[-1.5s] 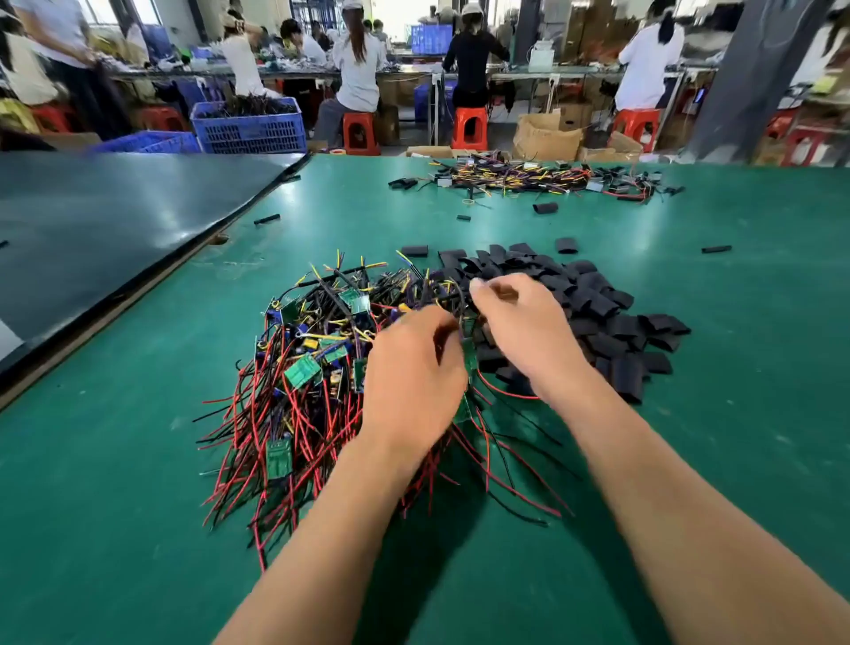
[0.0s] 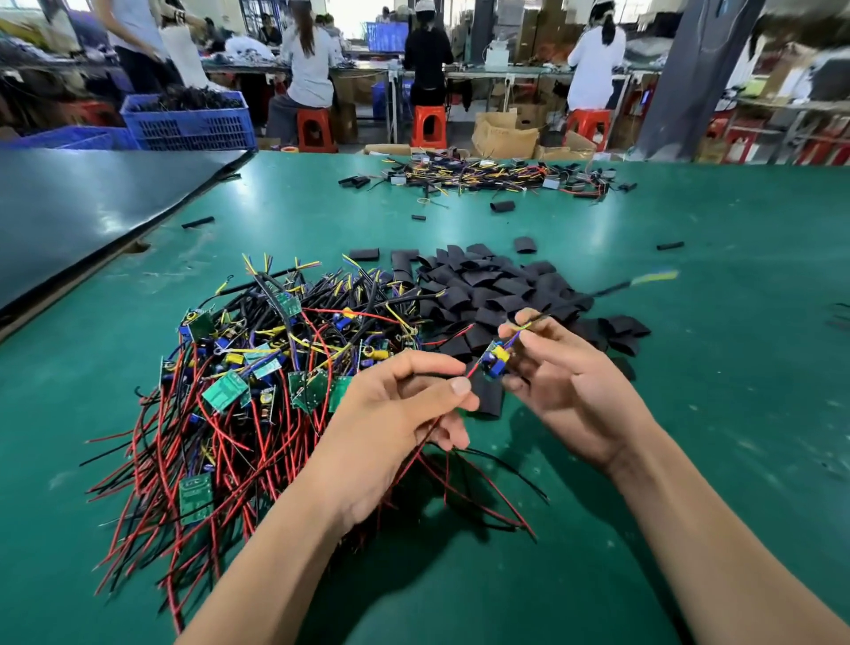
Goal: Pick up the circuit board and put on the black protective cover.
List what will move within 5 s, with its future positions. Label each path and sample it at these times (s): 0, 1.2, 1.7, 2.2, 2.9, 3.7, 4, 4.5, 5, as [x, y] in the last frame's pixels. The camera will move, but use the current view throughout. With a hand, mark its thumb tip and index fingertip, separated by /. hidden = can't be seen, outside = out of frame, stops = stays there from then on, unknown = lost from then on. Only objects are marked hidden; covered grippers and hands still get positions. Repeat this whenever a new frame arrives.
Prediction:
small circuit board with wires: [497, 359] [410, 353] [418, 407] [425, 454] [424, 469] [421, 480] [425, 473] [471, 448] [457, 436]
black protective sleeve: hidden [506, 379] [499, 378] [503, 355] [513, 324] [509, 328] [501, 342] [549, 326] [503, 349]
left hand: [466, 392]/[467, 373] [422, 279]/[437, 291] [470, 371]/[480, 381] [468, 361]/[473, 375] [459, 365]/[473, 357] [468, 367]/[476, 385] [474, 368]/[487, 377] [486, 396]/[500, 395] [482, 378]/[497, 384]
right hand: [521, 334]/[517, 318] [483, 389]/[489, 356] [477, 391]/[481, 359] [511, 341]/[494, 337] [518, 325]/[514, 304] [511, 328]/[522, 306] [500, 341]/[514, 320] [544, 323]/[563, 312] [494, 351]/[491, 333]

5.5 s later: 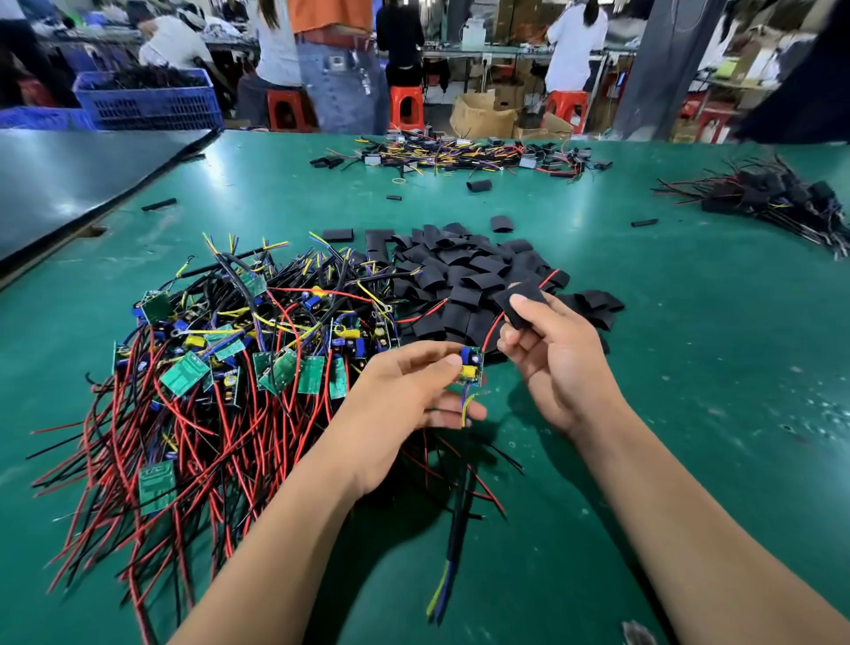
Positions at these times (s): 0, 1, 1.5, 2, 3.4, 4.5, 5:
small circuit board with wires: [469, 366] [450, 346] [450, 344] [450, 341] [455, 348] [460, 339] [464, 338]
black protective sleeve: [521, 303] [484, 319] [482, 319] [478, 320] [475, 329] stops
left hand: [454, 359]/[469, 356] [439, 338]/[450, 334] [437, 337]/[453, 336] [443, 331]/[449, 344] [453, 354]/[466, 364] [447, 343]/[459, 351] [449, 356]/[460, 361]
right hand: [508, 300]/[516, 298] [477, 309]/[458, 309] [485, 305]/[457, 315] [485, 309]/[446, 322] [471, 322]/[450, 333] [468, 316]/[464, 310] [463, 316]/[455, 331]

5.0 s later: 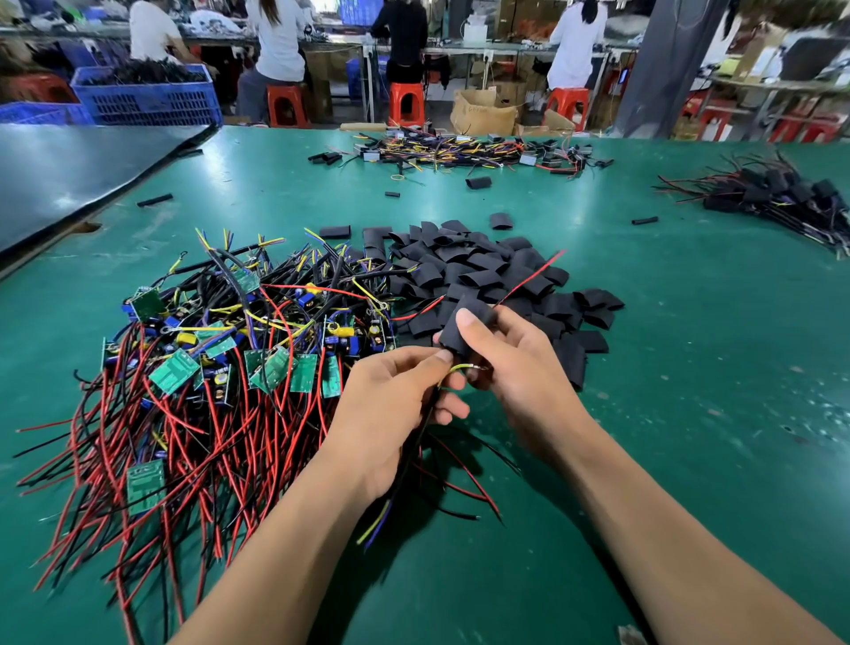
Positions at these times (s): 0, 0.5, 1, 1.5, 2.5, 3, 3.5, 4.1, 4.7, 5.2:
small circuit board with wires: [460, 336] [463, 327] [472, 329] [459, 334] [481, 346] [472, 316] [461, 326] [461, 353] [589, 376] [662, 389]
black protective sleeve: [466, 326] [467, 316] [476, 317] [463, 325] [485, 342] [474, 316] [464, 326] [463, 354] [591, 377] [665, 390]
left hand: [444, 354]/[456, 360] [451, 357]/[459, 357] [471, 359]/[486, 365] [450, 353]/[458, 359] [451, 335]/[469, 354] [436, 322]/[452, 322] [403, 303]/[418, 342] [436, 326]/[447, 359] [482, 381]/[492, 384] [473, 381]/[484, 385]
right hand: [458, 314]/[451, 329] [472, 294]/[452, 306] [484, 299]/[449, 313] [473, 313]/[457, 310] [499, 290]/[481, 313] [490, 299]/[472, 303] [466, 298]/[425, 335] [422, 347]/[427, 321] [578, 307]/[569, 316] [571, 319]/[572, 343]

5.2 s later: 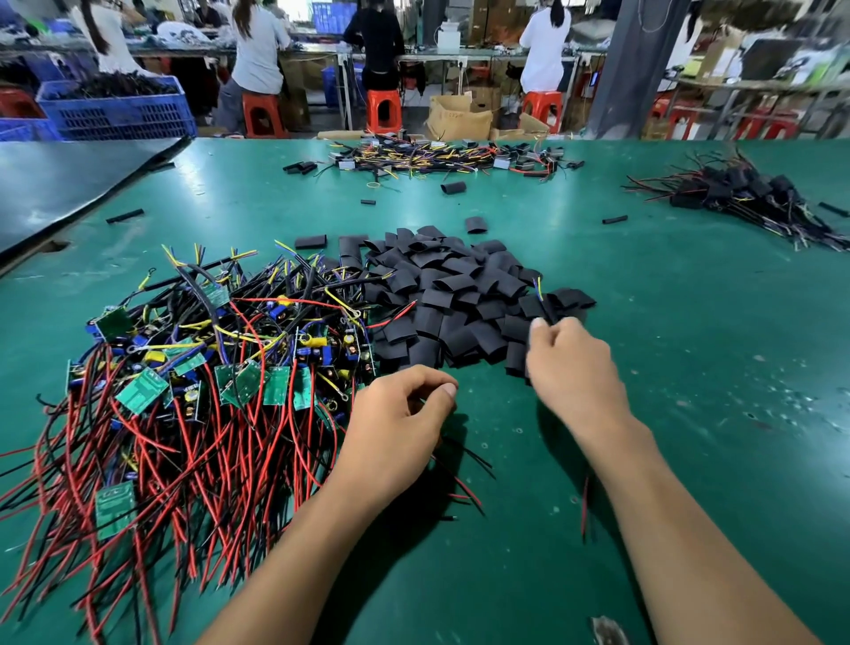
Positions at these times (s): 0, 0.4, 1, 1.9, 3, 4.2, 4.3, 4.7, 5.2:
small circuit board with wires: [621, 383] [671, 390] stops
black protective sleeve: [624, 385] [674, 391] [667, 387] stops
small circuit board with wires: hidden hidden hidden [390, 339] [419, 361] [471, 369] [471, 372] [456, 387] [426, 414]
left hand: [448, 385]/[459, 388] [442, 383]/[456, 384] [402, 356]/[403, 340] [446, 366]/[466, 351] [412, 327]/[438, 351] [429, 340]/[463, 371] [437, 343]/[473, 380] [453, 395]/[457, 377] [440, 380]/[444, 387]
right hand: [542, 319]/[545, 342] [590, 315]/[588, 326] [449, 350]/[457, 330] [431, 360]/[405, 324] [459, 372]/[434, 349] [470, 344]/[451, 352] [465, 351]/[449, 358] [466, 326]/[464, 341] [544, 317]/[544, 319]

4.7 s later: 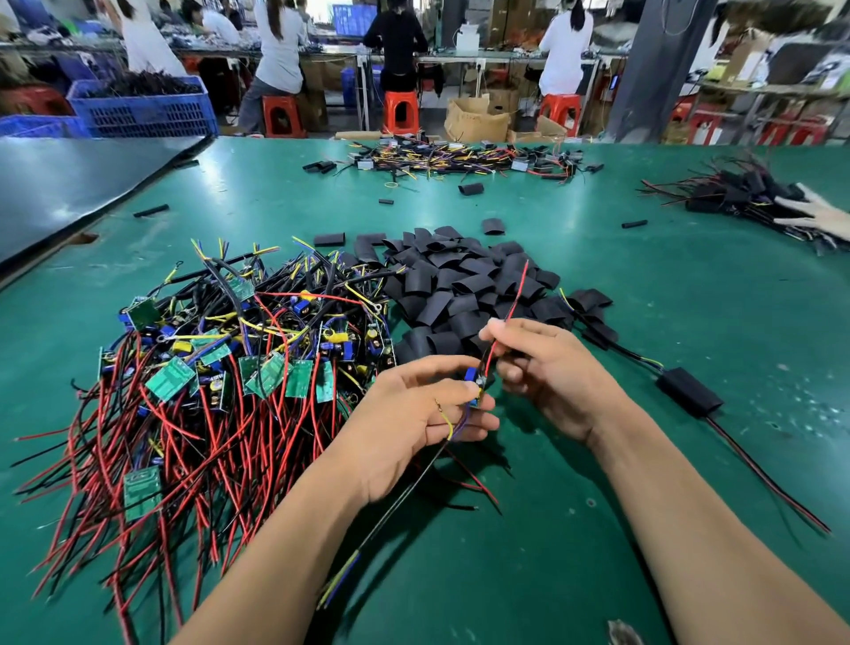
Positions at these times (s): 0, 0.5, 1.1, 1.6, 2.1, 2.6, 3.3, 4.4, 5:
small circuit board with wires: [474, 386] [443, 411] [436, 404] [445, 392] [431, 409] [444, 410] [441, 412] [431, 397] [434, 397]
black protective sleeve: hidden hidden hidden [486, 367] [479, 357] [516, 318] [488, 345] [557, 307] [539, 315]
left hand: [470, 394]/[476, 376] [457, 378]/[461, 385] [448, 362]/[452, 361] [437, 351]/[460, 354] [465, 369]/[465, 369] [447, 350]/[454, 368] [448, 362]/[461, 366] [452, 377]/[461, 374] [458, 364]/[473, 338]
right hand: [485, 325]/[483, 340] [562, 319]/[563, 321] [501, 357]/[502, 327] [478, 380]/[471, 346] [483, 353]/[468, 324] [522, 303]/[520, 304] [491, 325]/[467, 317] [568, 281]/[563, 296] [538, 291]/[530, 298]

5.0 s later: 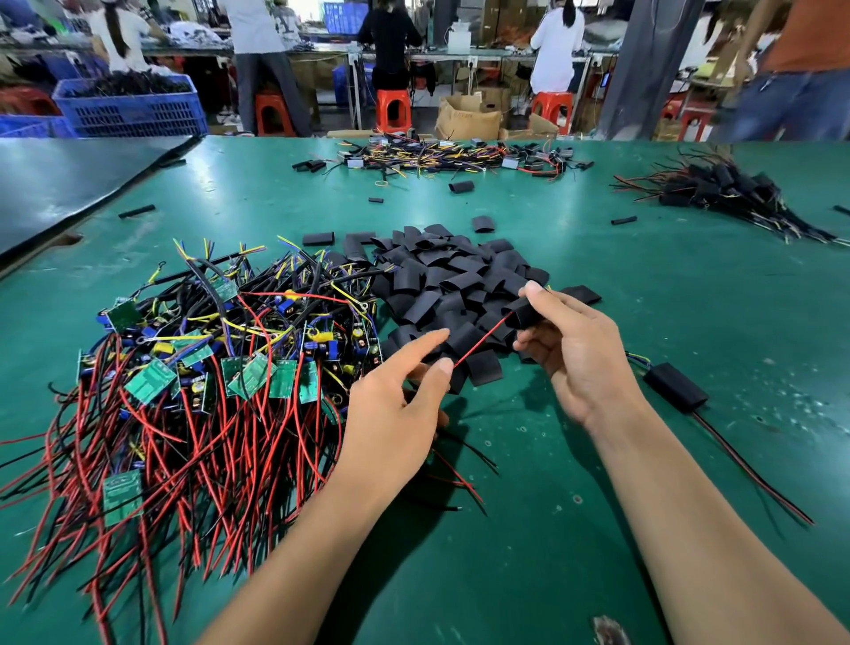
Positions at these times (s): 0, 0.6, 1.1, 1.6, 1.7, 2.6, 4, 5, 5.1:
small circuit board with wires: [420, 396] [423, 404] [421, 406] [423, 407] [423, 408] [434, 411] [463, 363] stops
black protective sleeve: [526, 313] [535, 306] [534, 305] [518, 306] [508, 305] [467, 351] [488, 347] stops
left hand: [444, 363]/[459, 337] [419, 365]/[442, 352] [410, 363]/[434, 355] [413, 363]/[433, 353] [414, 364]/[434, 353] [441, 364]/[446, 356] [472, 381]/[461, 373] [470, 382]/[452, 364] [464, 379]/[444, 361]
right hand: [524, 288]/[517, 296] [535, 280]/[524, 290] [539, 287]/[522, 286] [517, 285]/[514, 284] [508, 288]/[507, 289] [454, 317]/[474, 343] [501, 282]/[472, 344] [468, 295]/[473, 368] [462, 297]/[477, 370]

